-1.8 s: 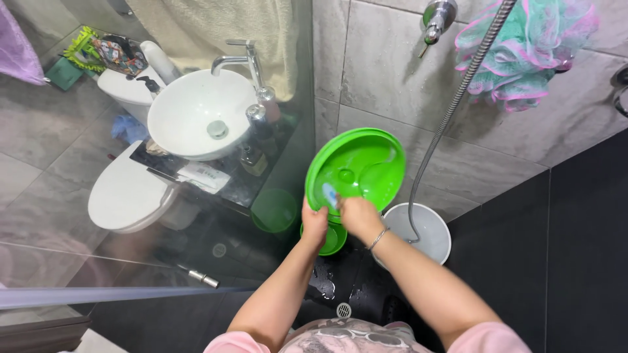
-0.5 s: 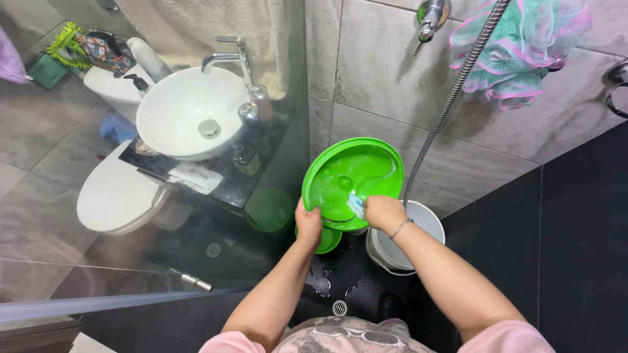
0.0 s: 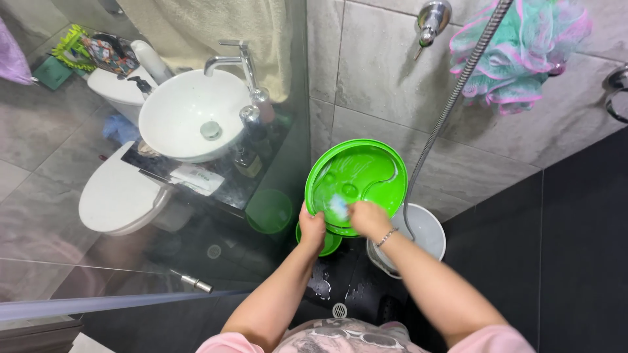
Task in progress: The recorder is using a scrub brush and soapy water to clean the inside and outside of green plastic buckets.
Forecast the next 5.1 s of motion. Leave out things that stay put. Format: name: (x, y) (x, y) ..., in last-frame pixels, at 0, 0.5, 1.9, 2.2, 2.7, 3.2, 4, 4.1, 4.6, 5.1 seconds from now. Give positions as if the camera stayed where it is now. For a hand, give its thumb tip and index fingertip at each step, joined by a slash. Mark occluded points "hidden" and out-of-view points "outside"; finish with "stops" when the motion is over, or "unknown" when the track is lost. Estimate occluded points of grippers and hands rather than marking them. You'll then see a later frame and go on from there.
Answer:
green frog-shaped swing lid: (356, 186) (354, 185) (343, 173) (337, 159) (347, 168) (347, 172) (305, 209) (307, 212) (307, 219) (311, 218)
blue and white scrub brush: (339, 207) (342, 200) (383, 164) (375, 167) (366, 177) (342, 190) (362, 212) (358, 211) (344, 217) (357, 205)
left hand: (323, 210)/(318, 191) (324, 211)/(315, 186) (326, 209)/(321, 193) (325, 192)/(323, 183) (314, 189)/(319, 186) (312, 192)/(315, 188) (286, 225)/(285, 226) (289, 227)/(289, 228) (292, 233)/(295, 235) (305, 239)/(303, 237)
right hand: (349, 212)/(353, 214) (347, 204)/(348, 209) (382, 174)/(392, 165) (374, 179)/(383, 169) (375, 192)/(371, 176) (349, 200)/(347, 201) (365, 218)/(367, 212) (361, 217)/(364, 214) (349, 218)/(348, 219) (348, 214)/(350, 215)

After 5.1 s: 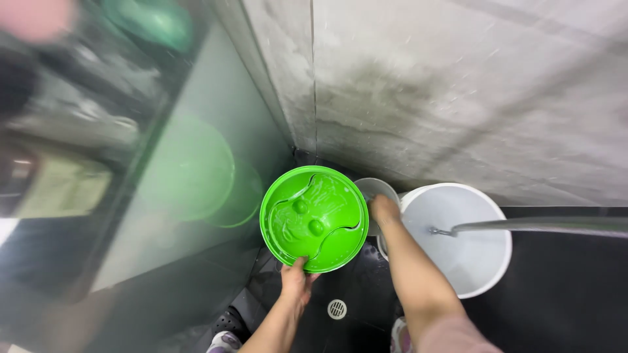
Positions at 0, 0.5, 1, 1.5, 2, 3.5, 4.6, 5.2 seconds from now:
green frog-shaped swing lid: (314, 219) (352, 206) (410, 236) (396, 233) (382, 249) (468, 274) (411, 210) (414, 233)
blue and white scrub brush: (386, 204) (450, 225) (394, 282) (399, 279) (410, 302) (484, 198) (336, 291) (366, 284)
left hand: (305, 255)/(303, 247) (319, 243)/(320, 231) (321, 270)/(323, 237) (313, 273)/(317, 244) (286, 285)/(278, 239) outside/(331, 236) (322, 283)/(339, 235) (309, 304)/(291, 228)
right hand: (369, 200)/(372, 198) (481, 264)/(482, 247) (425, 299)/(425, 293) (425, 295)/(430, 293) (434, 316)/(442, 311) (499, 240)/(500, 213) (367, 320)/(366, 296) (393, 308)/(397, 295)

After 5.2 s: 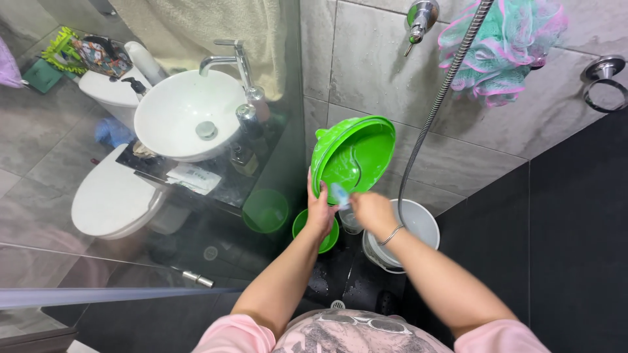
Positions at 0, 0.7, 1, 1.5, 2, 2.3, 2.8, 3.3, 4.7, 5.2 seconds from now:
green frog-shaped swing lid: (353, 159) (348, 161) (357, 167) (358, 148) (327, 155) (342, 156) stops
blue and white scrub brush: (341, 195) (350, 180) (366, 150) (380, 138) (357, 180) (340, 186) (336, 189) (331, 187) (346, 186) (344, 190)
left hand: (320, 180)/(311, 168) (315, 178)/(309, 167) (315, 171)/(318, 166) (331, 184)/(324, 167) (325, 196)/(304, 173) (334, 200)/(321, 176) (333, 199)/(318, 175) (333, 196)/(328, 177) (330, 198)/(317, 173) (325, 191)/(319, 172)
right hand: (351, 202)/(353, 201) (361, 188)/(362, 183) (378, 161)/(377, 151) (382, 153)/(388, 144) (366, 189)/(370, 185) (351, 188)/(353, 187) (345, 190)/(348, 190) (343, 190)/(347, 190) (353, 187)/(357, 187) (354, 193)/(356, 194)

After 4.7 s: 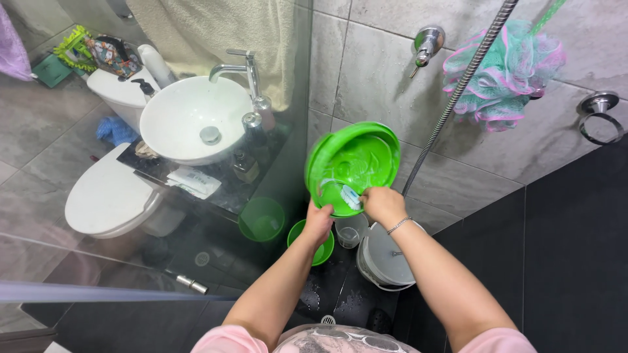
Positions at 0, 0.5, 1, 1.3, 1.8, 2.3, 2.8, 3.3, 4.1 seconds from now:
green frog-shaped swing lid: (352, 169) (350, 168) (357, 171) (356, 170) (358, 174) (361, 165) (360, 155) (346, 160) (376, 172)
blue and white scrub brush: (351, 197) (349, 201) (349, 197) (348, 196) (345, 203) (378, 169) (385, 157) (370, 183) (342, 192)
left hand: (334, 208)/(322, 182) (329, 201)/(325, 181) (333, 205)/(330, 194) (332, 205)/(329, 192) (332, 203)/(331, 180) (325, 181)/(325, 171) (339, 188)/(332, 173) (330, 189)/(330, 181) (333, 188)/(340, 183)
right hand: (359, 199)/(363, 199) (359, 204)/(361, 205) (356, 204)/(362, 205) (361, 207)/(361, 206) (360, 216)/(361, 216) (388, 181)/(393, 178) (389, 172)/(381, 170) (378, 194)/(383, 190) (352, 201)/(352, 198)

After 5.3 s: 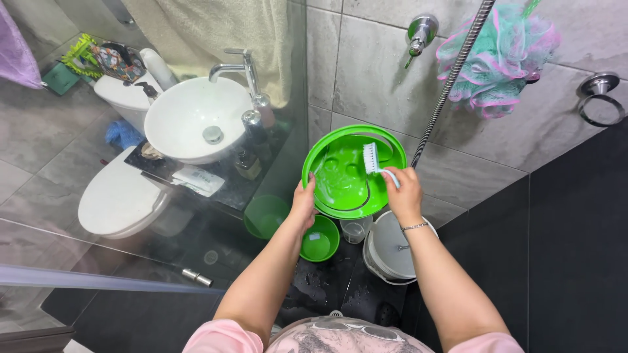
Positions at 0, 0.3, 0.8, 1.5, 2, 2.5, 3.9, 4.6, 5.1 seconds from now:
green frog-shaped swing lid: (354, 172) (357, 177) (350, 180) (361, 177) (357, 176) (361, 177) (352, 184) (361, 192) (360, 191)
blue and white scrub brush: (374, 161) (382, 160) (369, 167) (338, 193) (350, 194) (352, 181) (350, 199) (335, 189) (334, 187)
left hand: (311, 173)/(318, 172) (327, 192)/(319, 177) (329, 209)/(319, 189) (329, 203)/(320, 183) (326, 202)/(316, 178) (327, 202)/(320, 176) (323, 206)/(315, 180) (328, 211)/(323, 183) (325, 208)/(321, 179)
right hand: (383, 173)/(387, 169) (388, 175)/(391, 173) (378, 181)/(381, 180) (346, 202)/(350, 204) (357, 198)/(363, 201) (366, 193)/(365, 185) (361, 202)/(362, 206) (344, 189)/(346, 195) (341, 186)/(338, 195)

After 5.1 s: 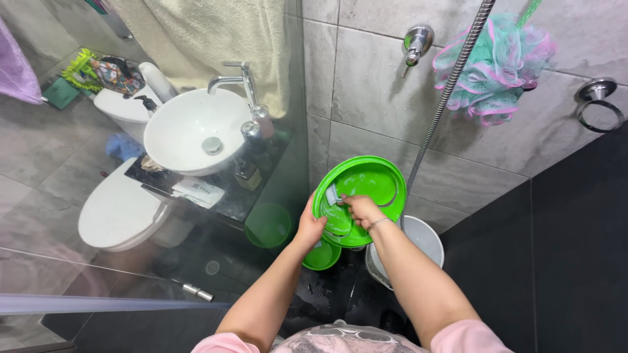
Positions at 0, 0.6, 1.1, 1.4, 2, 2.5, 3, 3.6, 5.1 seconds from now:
green frog-shaped swing lid: (359, 200) (352, 196) (346, 201) (335, 223) (344, 235) (345, 221) (343, 229) (360, 242) (381, 246)
blue and white scrub brush: (334, 196) (363, 185) (359, 207) (363, 213) (391, 246) (397, 244) (393, 246) (372, 262) (361, 274)
green plastic bucket: (321, 254) (321, 254) (321, 254) (321, 254) (321, 254) (321, 254) (321, 254) (321, 254) (333, 236)
left hand: (325, 217)/(320, 188) (321, 217)/(314, 188) (314, 218)/(304, 198) (313, 234)/(303, 224) (321, 246)/(325, 237) (328, 231)/(319, 205) (305, 227)/(318, 230) (327, 237)/(336, 242) (314, 271)/(292, 275)
right hand: (341, 195)/(338, 204) (377, 197)/(377, 193) (364, 216)/(368, 209) (359, 226)/(362, 232) (371, 247)/(367, 248) (374, 248)/(375, 249) (372, 253)/(378, 256) (368, 268)/(371, 260) (361, 282)/(364, 277)

